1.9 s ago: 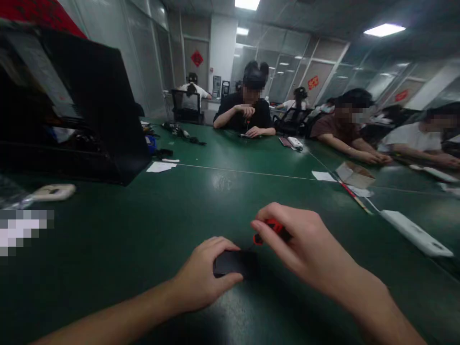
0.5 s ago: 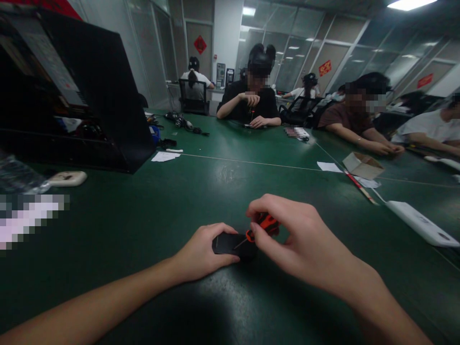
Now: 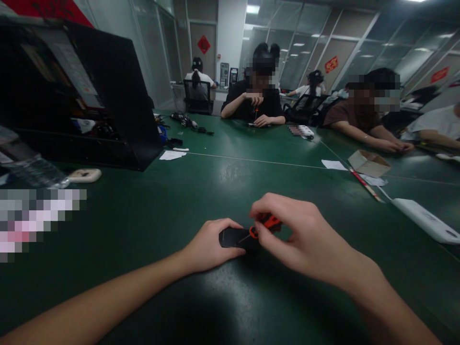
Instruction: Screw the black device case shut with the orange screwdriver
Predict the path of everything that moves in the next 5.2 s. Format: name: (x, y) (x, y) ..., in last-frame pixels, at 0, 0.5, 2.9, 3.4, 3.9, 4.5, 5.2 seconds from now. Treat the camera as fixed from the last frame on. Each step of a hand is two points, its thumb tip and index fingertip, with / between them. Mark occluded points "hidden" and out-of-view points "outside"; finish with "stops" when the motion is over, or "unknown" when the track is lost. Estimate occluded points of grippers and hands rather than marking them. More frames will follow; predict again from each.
orange and black screwdriver: (257, 229) (261, 240) (214, 334) (247, 296) (291, 291) (324, 287) (288, 263)
black device case cover: (239, 238) (239, 236) hidden (238, 257) (242, 263) (242, 261) (240, 259)
black device case with green circuit board: (240, 245) (241, 244) hidden (242, 263) (245, 268) (244, 266) (243, 265)
right hand: (261, 227)/(253, 224) (259, 232)/(251, 227) (222, 279)/(221, 275) (251, 267)/(229, 263) unknown

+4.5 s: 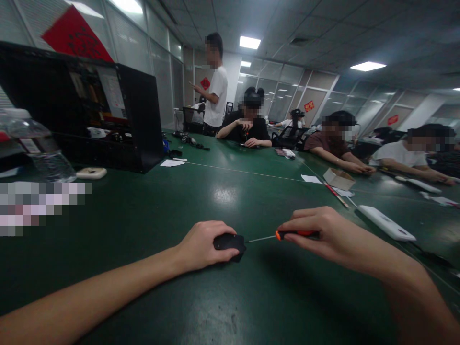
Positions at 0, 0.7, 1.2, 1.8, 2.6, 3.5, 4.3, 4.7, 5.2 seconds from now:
orange and black screwdriver: (285, 234) (266, 238) (246, 234) (243, 235) (242, 223) (266, 240) stops
black device case cover: (229, 241) (228, 240) (222, 239) (222, 239) (207, 200) (209, 196) (227, 231) (228, 228) (227, 226)
black device case with green circuit board: (231, 248) (230, 248) (225, 251) (223, 251) (223, 243) (232, 229) (231, 240) (229, 237) (229, 234)
left hand: (237, 252)/(237, 237) (235, 252)/(236, 234) (219, 256)/(228, 234) (219, 252)/(226, 230) (206, 200)/(215, 208) (206, 201)/(214, 195) (224, 240)/(229, 220) stops
right hand: (286, 236)/(275, 238) (263, 240)/(264, 243) (248, 237)/(248, 234) (245, 237)/(240, 234) (245, 224)/(243, 224) (230, 235)/(228, 221) (229, 245)/(232, 224) (229, 246)/(232, 224) (230, 241)/(234, 222)

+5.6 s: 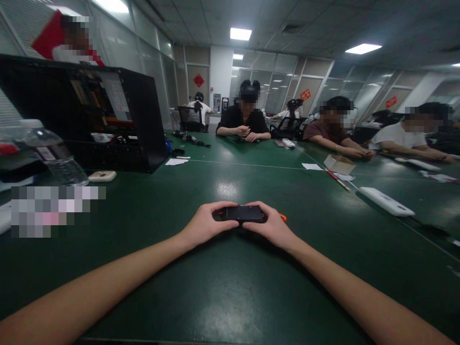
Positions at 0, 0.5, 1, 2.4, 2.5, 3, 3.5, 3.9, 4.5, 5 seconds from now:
orange and black screwdriver: (281, 217) (281, 217) (281, 217) (281, 217) (277, 213) (265, 200) (272, 209) (269, 210) (262, 210) (255, 153)
black device case cover: (239, 213) (241, 214) (234, 217) (238, 231) (240, 225) (231, 215) (230, 214) (230, 215) (230, 211) (235, 182)
black device case with green circuit board: (241, 220) (239, 221) (233, 223) (238, 236) (240, 230) (231, 221) (230, 219) (229, 221) (229, 216) (235, 187)
left hand: (239, 223)/(239, 205) (231, 209)/(229, 191) (236, 212)/(236, 202) (246, 226)/(249, 225) (244, 221)/(248, 220) (236, 208)/(236, 213) (235, 206)/(235, 209) (235, 207)/(234, 209) (234, 203)/(232, 207) (240, 175)/(238, 179)
right hand: (243, 225)/(244, 208) (246, 219)/(235, 207) (242, 232)/(235, 205) (244, 209)/(239, 206) (249, 204)/(241, 203) (266, 205)/(270, 203) (277, 209)/(287, 205) (272, 212)/(281, 209) (263, 216)/(269, 216) (251, 160)/(255, 156)

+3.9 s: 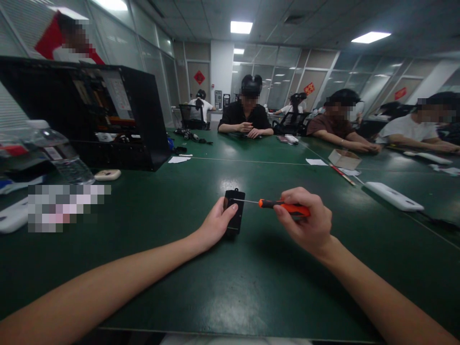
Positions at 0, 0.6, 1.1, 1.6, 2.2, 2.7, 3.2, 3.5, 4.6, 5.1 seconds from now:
orange and black screwdriver: (273, 204) (266, 206) (257, 153) (259, 143) (260, 143) (253, 146) (256, 145) (255, 146) (259, 154) (256, 153)
black device case cover: (233, 211) (233, 207) (238, 178) (241, 176) (243, 178) (242, 177) (242, 176) (242, 176) (239, 175) (238, 173)
black device case with green circuit board: (233, 217) (233, 212) (238, 182) (241, 180) (243, 181) (243, 179) (242, 179) (242, 179) (240, 178) (238, 176)
left hand: (238, 202)/(237, 205) (237, 199)/(235, 203) (242, 172)/(241, 176) (243, 169)/(243, 175) (245, 171)/(245, 176) (244, 170)/(246, 172) (244, 169)/(246, 173) (244, 169)/(245, 173) (240, 168)/(241, 174) (241, 165)/(240, 172)
right hand: (276, 207)/(285, 204) (266, 211)/(272, 211) (254, 155)/(258, 152) (259, 140)/(264, 142) (260, 138)/(267, 142) (258, 153)/(253, 153) (258, 152)/(254, 147) (260, 153)/(254, 148) (261, 158)/(262, 158) (259, 160)/(251, 157)

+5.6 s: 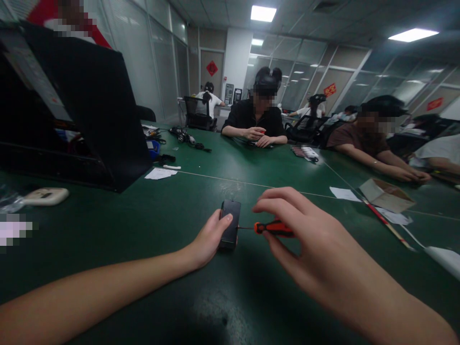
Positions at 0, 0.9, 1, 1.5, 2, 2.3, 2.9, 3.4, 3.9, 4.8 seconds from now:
orange and black screwdriver: (266, 228) (263, 225) (264, 224) (303, 220) (296, 222) (297, 247) (277, 280) (282, 262) (283, 256) (279, 254)
black device case cover: (230, 222) (230, 223) (230, 223) (233, 235) (235, 238) (231, 247) (220, 250) stops
black device case with green circuit board: (230, 229) (230, 229) (230, 229) (233, 240) (235, 242) (233, 254) (220, 260) (222, 257) stops
left hand: (233, 213)/(235, 216) (234, 213)/(235, 217) (235, 213)/(235, 217) (238, 225)/(244, 226) (241, 232)/(246, 228) (228, 278)/(246, 246) (222, 260)/(233, 246) (232, 269)/(237, 246) (233, 269)/(238, 246) (230, 264)/(235, 241)
right hand: (271, 228)/(252, 214) (267, 227)/(255, 220) (271, 227)/(254, 220) (302, 218)/(301, 226) (297, 223)/(289, 226) (295, 244)/(285, 250) (280, 288)/(271, 280) (284, 262)/(281, 266) (283, 252)/(282, 256) (279, 253)/(282, 254)

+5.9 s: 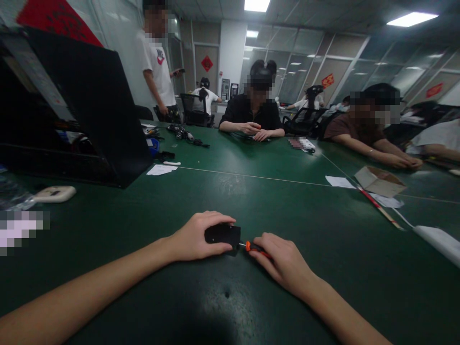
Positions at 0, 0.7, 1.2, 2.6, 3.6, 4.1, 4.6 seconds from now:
orange and black screwdriver: (253, 247) (252, 241) (252, 242) hidden (238, 219) stops
black device case cover: (223, 235) (223, 246) (222, 246) (198, 210) (203, 216) (209, 229) (218, 226)
black device case with green circuit board: (226, 243) (226, 260) (225, 260) (246, 229) (256, 253) (257, 256) (245, 257)
left hand: (228, 249)/(234, 223) (222, 261)/(228, 238) (223, 260)/(231, 237) (209, 212)/(205, 204) (202, 210)/(218, 212) (215, 226)/(216, 215) (218, 227)/(222, 220)
right hand: (251, 253)/(251, 249) (253, 246)/(246, 240) (254, 248)/(248, 239) (257, 235)/(252, 223) (263, 239)/(246, 235) (264, 242)/(248, 237) (250, 248)/(242, 236)

